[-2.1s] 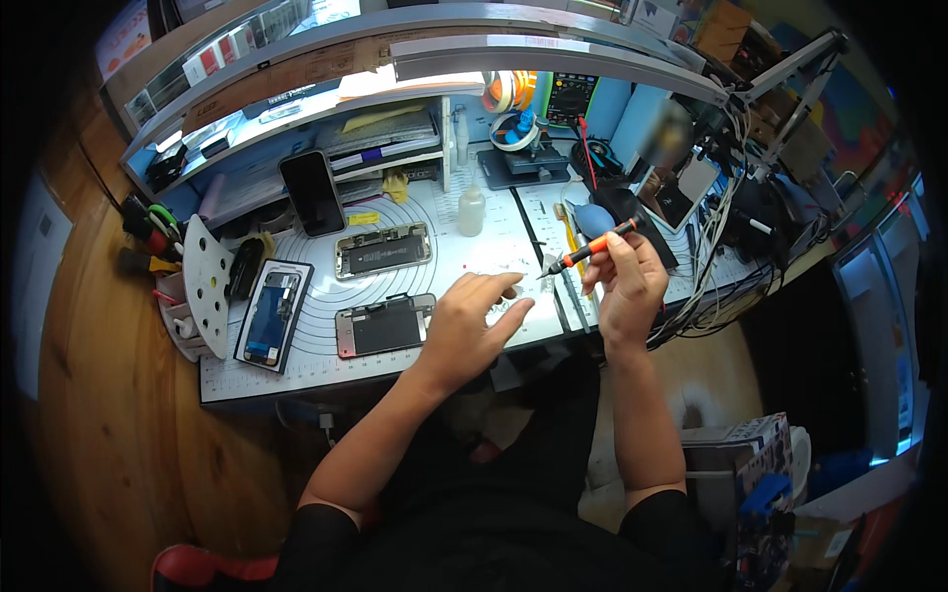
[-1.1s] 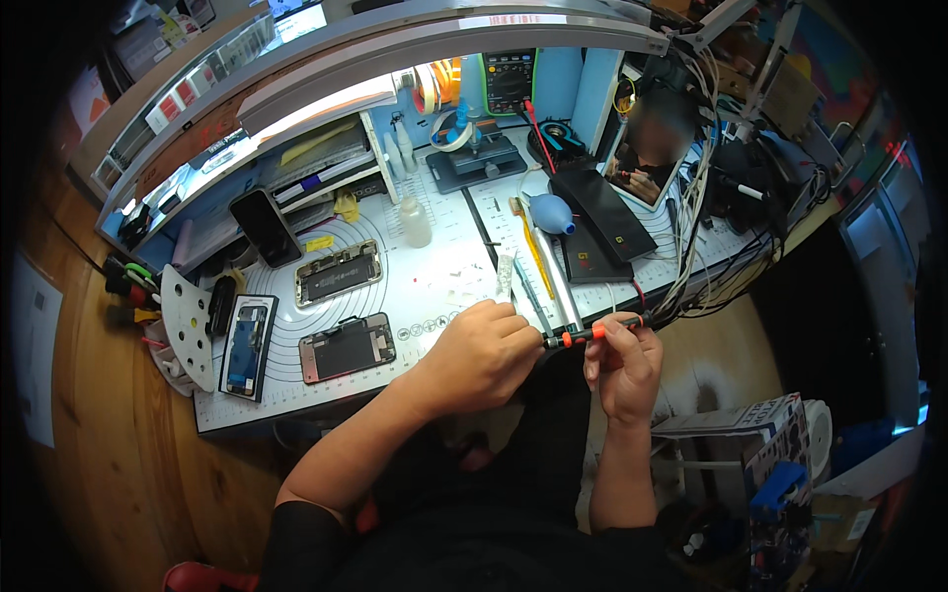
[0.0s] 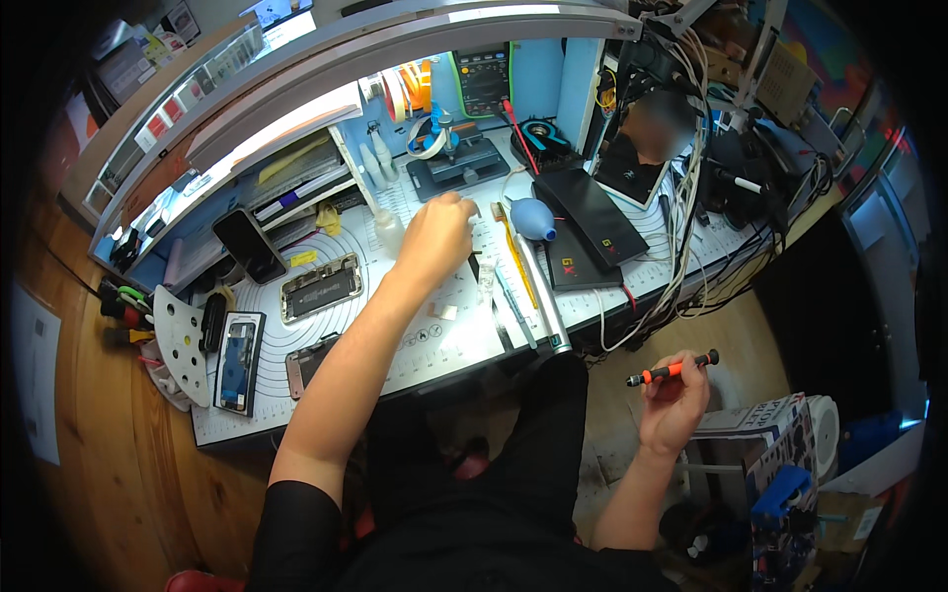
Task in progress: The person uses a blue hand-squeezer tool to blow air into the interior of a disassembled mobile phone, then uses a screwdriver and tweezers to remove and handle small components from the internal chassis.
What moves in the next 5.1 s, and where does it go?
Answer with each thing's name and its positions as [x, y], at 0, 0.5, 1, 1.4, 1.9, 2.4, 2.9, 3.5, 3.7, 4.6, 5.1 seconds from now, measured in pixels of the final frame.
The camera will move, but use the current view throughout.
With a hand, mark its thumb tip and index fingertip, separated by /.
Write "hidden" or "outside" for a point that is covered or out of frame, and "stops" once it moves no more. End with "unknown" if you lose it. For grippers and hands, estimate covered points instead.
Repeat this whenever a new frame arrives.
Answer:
orange and black precision screwdriver: [670, 370] [671, 377] [662, 354] [540, 407] [436, 465] [420, 320] [409, 317] [395, 322] [370, 320] [337, 319] [332, 315]
small metal screwdriver bit: hidden hidden hidden [447, 385] [379, 435] [379, 358] [370, 342] [361, 342] [345, 343] [328, 346] hidden
left hand: [467, 225]/[470, 212] [526, 157]/[538, 139] [541, 122]/[550, 108] [426, 380]/[425, 347] [356, 428]/[356, 420] [272, 286]/[275, 266] [313, 277]/[314, 269] [315, 284]/[315, 278] [316, 284]/[315, 279] [325, 295]/[326, 260] [363, 322]/[354, 250]
right hand: [692, 356]/[676, 361] [689, 367]/[676, 370] [677, 358]/[668, 344] [532, 419]/[540, 390] [431, 469]/[425, 453] [416, 331]/[466, 255] [408, 326]/[432, 275] [399, 331]/[415, 286] [375, 333]/[364, 295] [344, 311]/[324, 279] [335, 317]/[324, 284]

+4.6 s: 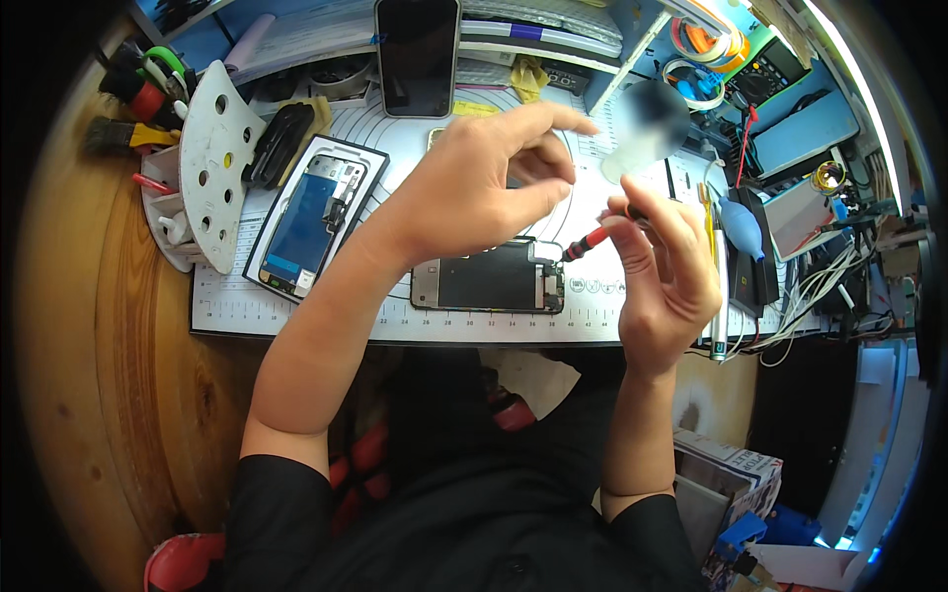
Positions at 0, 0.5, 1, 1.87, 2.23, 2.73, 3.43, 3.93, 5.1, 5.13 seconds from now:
orange and black precision screwdriver: [598, 235] [597, 228] [596, 236] [592, 225] [585, 195] [552, 144] [560, 172] [555, 137] [700, 265] [700, 265]
silver electric screwdriver: [721, 293] [721, 293] [721, 293] [721, 293] [721, 293] [721, 293] [721, 293] [721, 293] [717, 312] [716, 311]
small metal screwdriver bit: [558, 262] hidden hidden hidden [568, 256] [579, 217] [581, 249] hidden hidden hidden
left hand: [552, 184]/[577, 142] [596, 247]/[625, 156] [585, 258]/[621, 184] [581, 261]/[613, 191] [578, 240]/[587, 216] [574, 193]/[579, 171] [572, 212]/[573, 192] [553, 172]/[558, 151] [731, 216]/[734, 216] [732, 216]/[735, 218]
right hand: [600, 228]/[624, 180] [595, 231]/[616, 185] [590, 237]/[609, 198] [591, 232]/[608, 191] [614, 250]/[634, 207] [590, 248]/[592, 244] [570, 257]/[578, 248] [687, 315]/[693, 315] [722, 387]/[711, 386] [719, 388]/[707, 387]

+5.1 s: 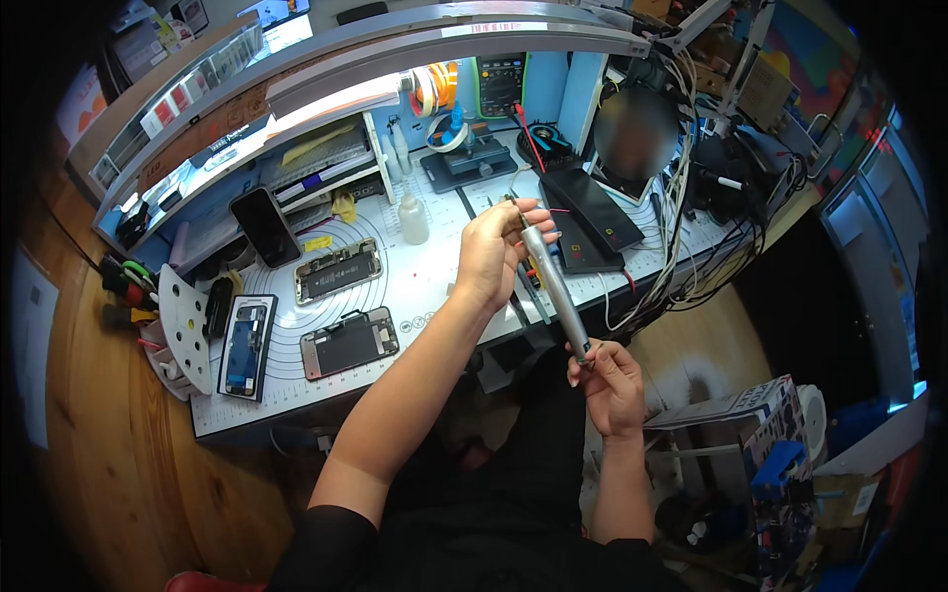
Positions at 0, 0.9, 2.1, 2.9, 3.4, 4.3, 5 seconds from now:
silver electric screwdriver: [554, 289] [578, 325] [421, 447] [420, 372] [460, 273] [419, 283] [415, 282]
small metal screwdriver bit: hidden hidden [464, 427] [348, 400] [401, 352] hidden hidden
left hand: [517, 207]/[533, 205] [538, 240]/[539, 248] [446, 450]/[461, 415] [361, 384]/[380, 378] [326, 317]/[327, 322] [352, 258]/[342, 267] [351, 258]/[341, 266]
right hand: [602, 350]/[587, 355] [590, 403]/[575, 404] [480, 425]/[468, 415] [412, 409]/[413, 354] [477, 294]/[429, 257] [450, 297]/[383, 303] [447, 295]/[382, 309]

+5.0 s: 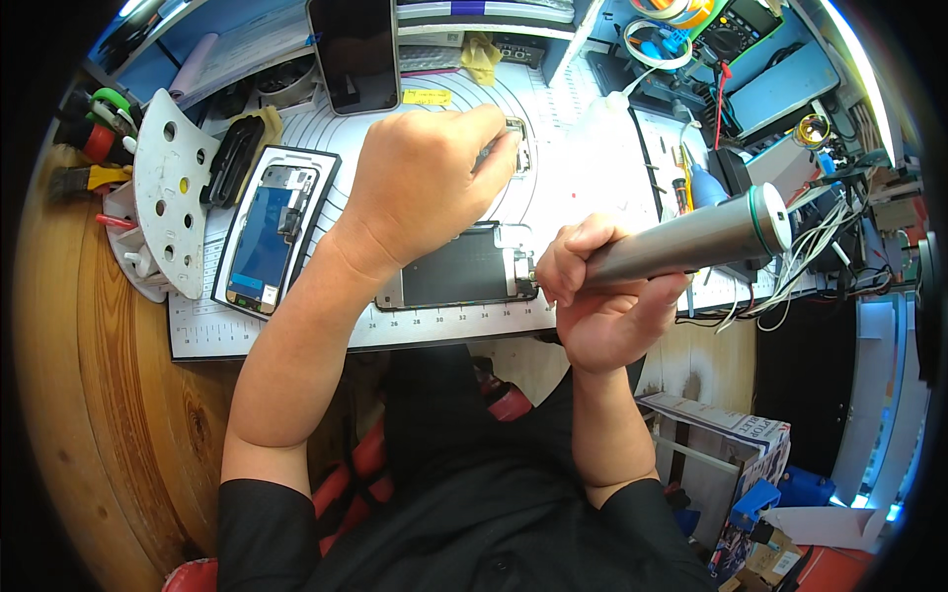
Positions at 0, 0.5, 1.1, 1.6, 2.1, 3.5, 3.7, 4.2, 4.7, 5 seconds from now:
silver electric screwdriver: [670, 247] [662, 238] [663, 234] [732, 236] [747, 260] [644, 235] [637, 234] [639, 231] [649, 231] [706, 233]
small metal screwdriver bit: hidden hidden hidden [583, 239] [616, 253] hidden hidden hidden hidden [554, 262]
left hand: [509, 140]/[486, 146] [507, 140]/[485, 145] [505, 144]/[486, 146] [533, 229]/[540, 209] [553, 223]/[552, 214] [543, 189]/[541, 181] [540, 186]/[537, 179] [539, 181]/[538, 176] [534, 183]/[536, 178] [529, 194]/[542, 185]
right hand: [710, 292]/[560, 243] [700, 279]/[559, 252] [695, 273]/[557, 244] [763, 277]/[678, 207] [769, 304]/[700, 234] [672, 278]/[532, 250] [658, 278]/[522, 256] [664, 274]/[529, 252] [675, 272]/[538, 249] [743, 269]/[631, 217]

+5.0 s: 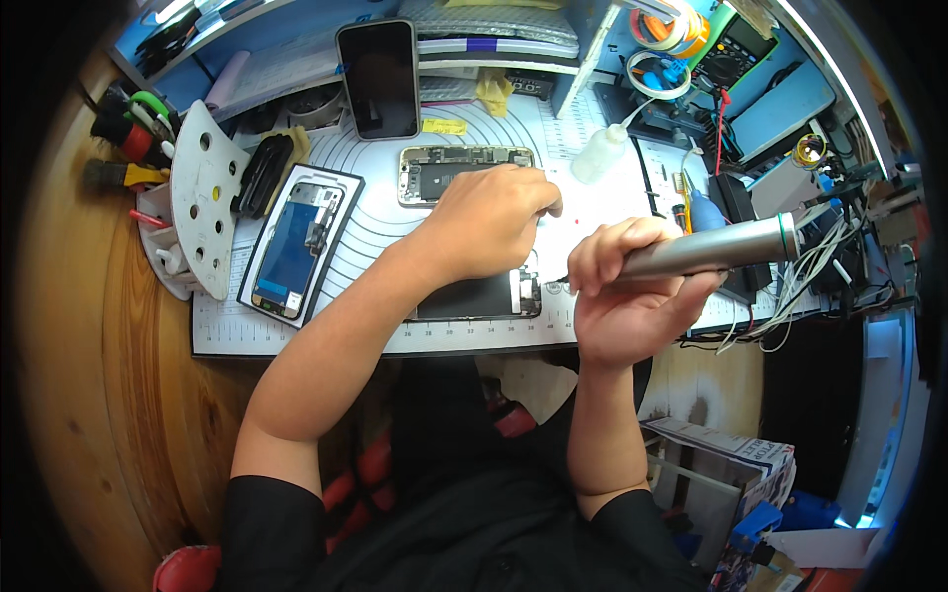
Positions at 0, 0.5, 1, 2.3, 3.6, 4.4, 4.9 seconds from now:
silver electric screwdriver: [689, 253] [709, 244] [710, 231] [703, 257] stops
dark teal curved tweezers: [686, 295] [686, 295] [686, 295] [686, 295] hidden [608, 300] [588, 297]
small metal screwdriver bit: [552, 281] [585, 246] hidden hidden hidden hidden hidden
left hand: [535, 220]/[547, 211] [554, 250]/[553, 241] [546, 228]/[542, 221] [506, 276]/[516, 255] [507, 284]/[526, 268] [560, 266]/[559, 250] [562, 256]/[555, 249]
right hand: [729, 286]/[623, 241] [734, 279]/[654, 223] [696, 252]/[714, 237] [620, 296]/[630, 289] [667, 265]/[682, 262] [595, 305]/[604, 302] [577, 306]/[585, 307]

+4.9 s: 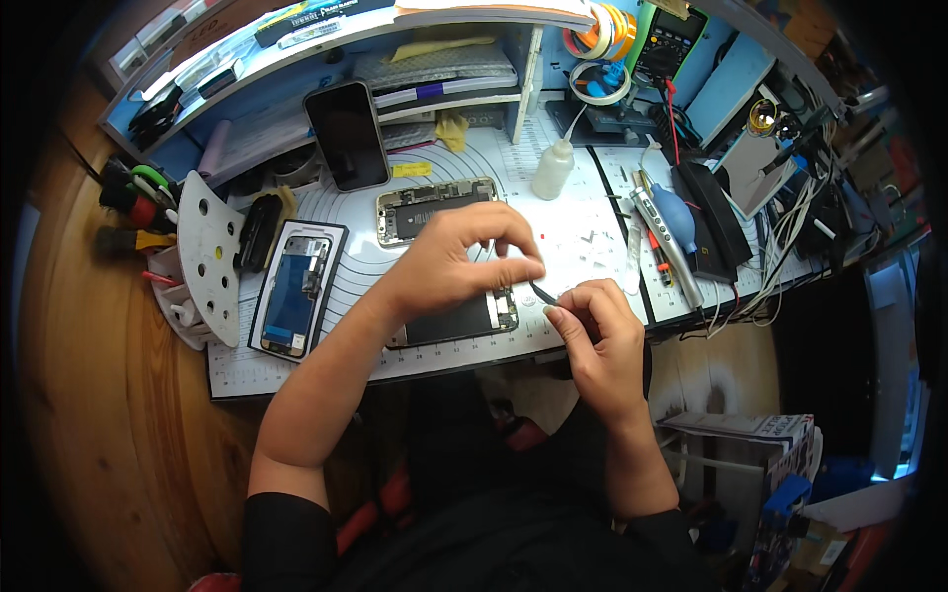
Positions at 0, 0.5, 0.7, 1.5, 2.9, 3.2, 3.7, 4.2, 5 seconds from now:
dark teal curved tweezers: [554, 302] [565, 310] [561, 307] [540, 346] stops
left hand: [528, 270]/[522, 265] [529, 291]/[521, 283] [525, 264]/[516, 266] [493, 302]/[508, 279] [494, 306]/[513, 283] stops
right hand: [553, 314]/[560, 313] [552, 315]/[561, 308] [556, 320]/[567, 306] [554, 360]/[559, 346] [549, 364]/[555, 350] stops

